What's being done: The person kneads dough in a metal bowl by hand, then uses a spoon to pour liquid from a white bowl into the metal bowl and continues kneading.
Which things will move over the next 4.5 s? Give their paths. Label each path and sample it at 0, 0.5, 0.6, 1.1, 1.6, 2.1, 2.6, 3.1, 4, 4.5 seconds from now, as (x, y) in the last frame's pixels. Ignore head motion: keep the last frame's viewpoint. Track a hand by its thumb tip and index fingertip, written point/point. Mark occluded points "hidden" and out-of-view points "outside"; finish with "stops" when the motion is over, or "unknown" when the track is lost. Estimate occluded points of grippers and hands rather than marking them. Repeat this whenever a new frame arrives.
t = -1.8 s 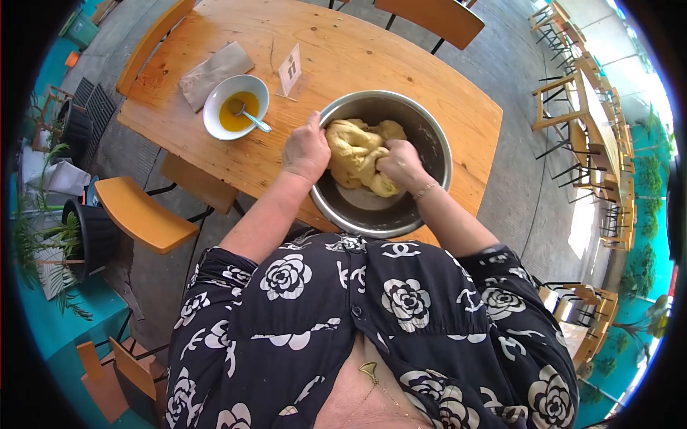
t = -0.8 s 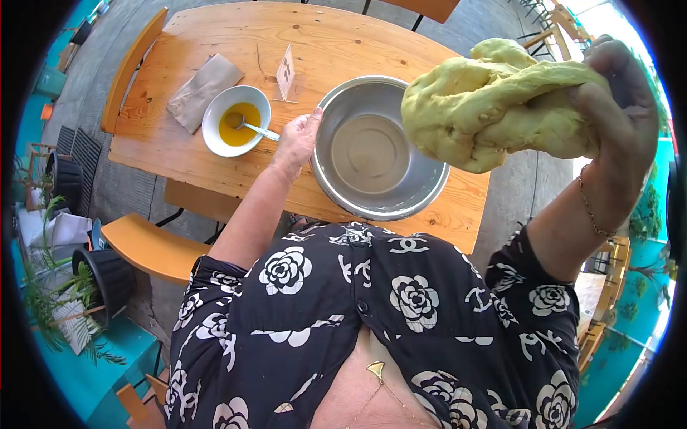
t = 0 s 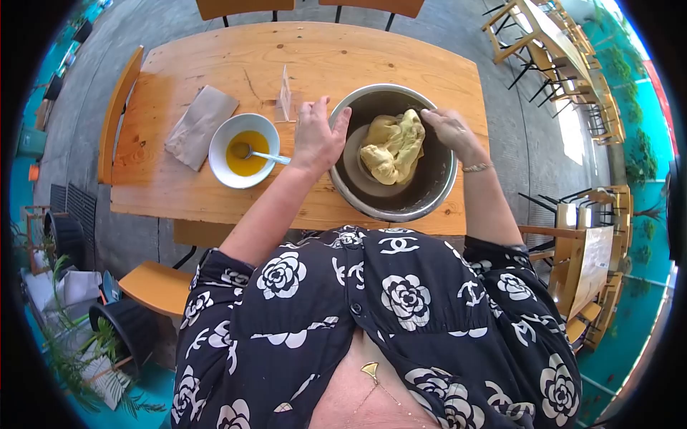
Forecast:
pale yellow dough: (393, 148) (376, 164) (383, 169) (372, 153) (375, 150) (375, 150) (390, 173) (373, 156) (382, 177) (378, 152)
left hand: (348, 111)/(327, 104) (350, 104)/(339, 112) (348, 105)/(336, 114) (349, 104)/(336, 116) (349, 104)/(335, 116) (342, 87)/(335, 112) (347, 95)/(335, 120) (349, 98)/(340, 120) (348, 106)/(337, 132) (349, 106)/(339, 127)
right hand: (421, 113)/(419, 120) (380, 206)/(389, 181) (393, 210)/(399, 189) (373, 156)/(376, 149) (382, 133)/(385, 129) (365, 130)/(368, 118) (405, 199)/(413, 178) (376, 149)/(385, 134) (393, 204)/(398, 202) (388, 148)/(392, 147)

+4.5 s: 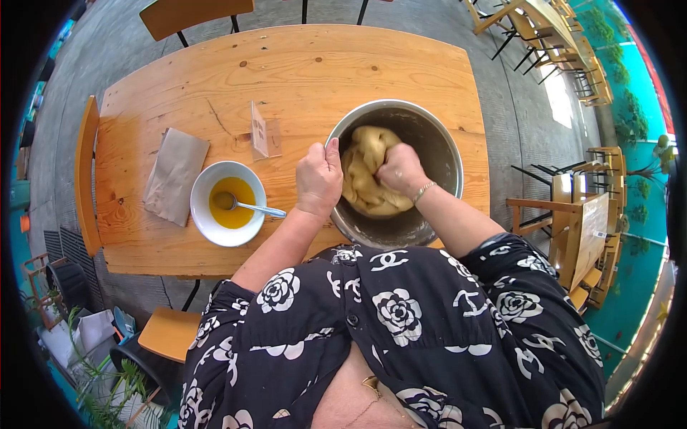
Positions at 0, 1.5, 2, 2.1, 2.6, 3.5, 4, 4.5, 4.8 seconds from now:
pale yellow dough: (371, 172) (375, 158) (402, 185) (402, 184) (400, 181) (396, 179) (390, 173) (393, 179) (393, 171)
left hand: (335, 141)/(327, 164) (338, 127)/(325, 150) (379, 157)/(364, 143) (396, 195)/(393, 169) (398, 200)/(369, 188) (399, 220)/(370, 198) (411, 228)/(385, 191) (402, 213)/(379, 196) (388, 188)/(374, 177)
right hand: (382, 171)/(386, 168) (363, 181)/(373, 173) (421, 159)/(417, 144) (403, 170)/(393, 159) (436, 181)/(429, 176) (426, 216)/(428, 203) (408, 199)/(389, 176) (422, 177)/(405, 157) (415, 202)/(407, 196)

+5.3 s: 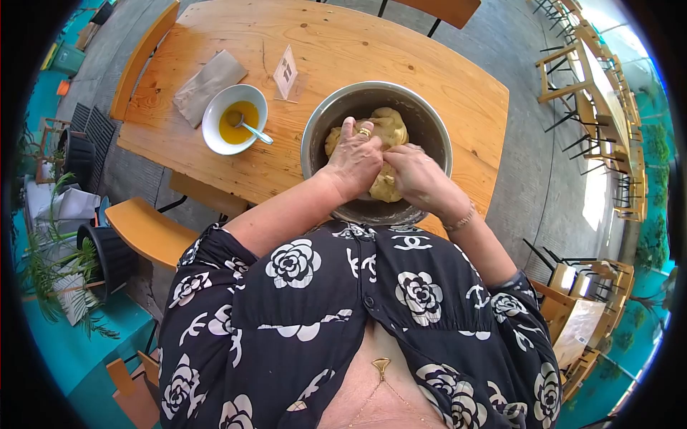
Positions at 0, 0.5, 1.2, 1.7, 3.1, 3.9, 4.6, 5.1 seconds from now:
pale yellow dough: (381, 148) (375, 150) (339, 151) stops
small white bowl: (235, 120) (235, 120) (240, 119) (250, 120) (307, 116) (350, 120) (358, 124) (358, 124)
metal spoon: (249, 129) (249, 129) (247, 127) (259, 123) (350, 115) (386, 115) (396, 120) (387, 144)
left hand: (371, 168)/(371, 155) (368, 165)/(360, 149) (204, 133)/(190, 132) (222, 136)/(227, 130) (257, 111)/(271, 108) (304, 116)/(316, 111) (316, 119)/(328, 115) (318, 118)/(329, 115)
right hand: (400, 175)/(385, 160) (406, 162)/(395, 153) (248, 142)/(250, 125) (260, 134)/(262, 124) (382, 122)/(367, 113) (424, 129)/(411, 120) (432, 142)/(421, 129) (424, 156)/(411, 148)

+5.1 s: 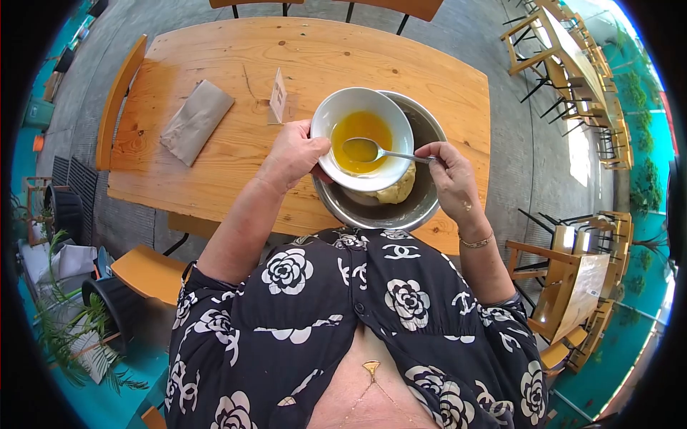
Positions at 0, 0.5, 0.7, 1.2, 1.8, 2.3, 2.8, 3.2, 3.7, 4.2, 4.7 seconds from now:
small white bowl: (362, 139) (350, 121) (336, 109) (326, 109) (355, 124) (368, 137) (357, 121) (331, 101) (325, 115) (301, 132) (230, 171)
metal spoon: (392, 153) (429, 145) (443, 157) (425, 157) (430, 133) (401, 148) (424, 146) (421, 165) (430, 160) (321, 133) (240, 169)
left hand: (330, 142)/(338, 137) (319, 127)/(326, 122) (305, 117)/(311, 112) (292, 121)/(300, 113) (323, 132)/(329, 124) (338, 141)/(344, 132) (327, 130)/(332, 122) (298, 114)/(306, 106) (294, 128)/(300, 120) (266, 150)/(273, 141) (208, 186)/(213, 177)
right hand: (433, 162)/(420, 157) (473, 157)/(462, 149) (484, 170)/(473, 164) (453, 175)/(446, 162) (476, 153)/(463, 142) (438, 159)/(424, 151) (469, 156)/(455, 150) (457, 176)/(446, 167) (466, 171)/(458, 159) (365, 129)/(354, 120) (267, 149)/(270, 135)

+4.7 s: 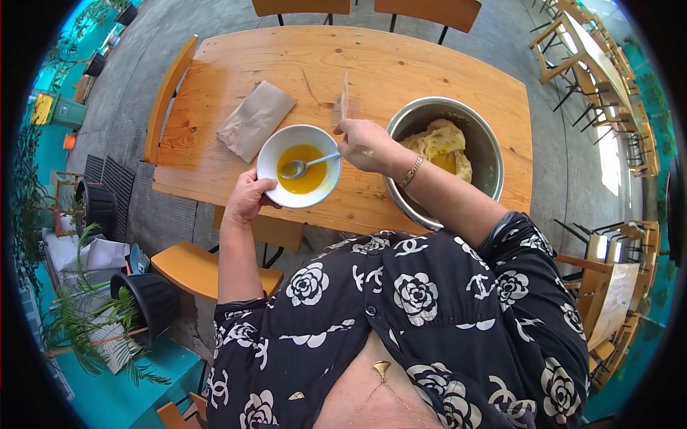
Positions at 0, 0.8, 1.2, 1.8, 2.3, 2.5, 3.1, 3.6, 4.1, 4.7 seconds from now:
pale yellow dough: (440, 153) (440, 153) (440, 153) (449, 179) (445, 180) (445, 180) (447, 182) (453, 179) (448, 177) (456, 180)
metal spoon: (311, 163) (327, 161) stops
left hand: (274, 180)/(279, 172) (274, 161)/(269, 158) (333, 150)/(320, 129) (393, 140)/(366, 137) (404, 143)/(376, 139) (413, 145)/(385, 140) (414, 147)/(391, 147) unknown
right hand: (341, 145)/(341, 133) (464, 117)/(458, 114) (459, 114)/(458, 125) (438, 162)/(443, 135) (445, 201)/(437, 173) (441, 195)/(437, 176) (441, 184)/(445, 171) (466, 192)/(454, 174) (443, 173)/(439, 172) (459, 155)/(452, 141)

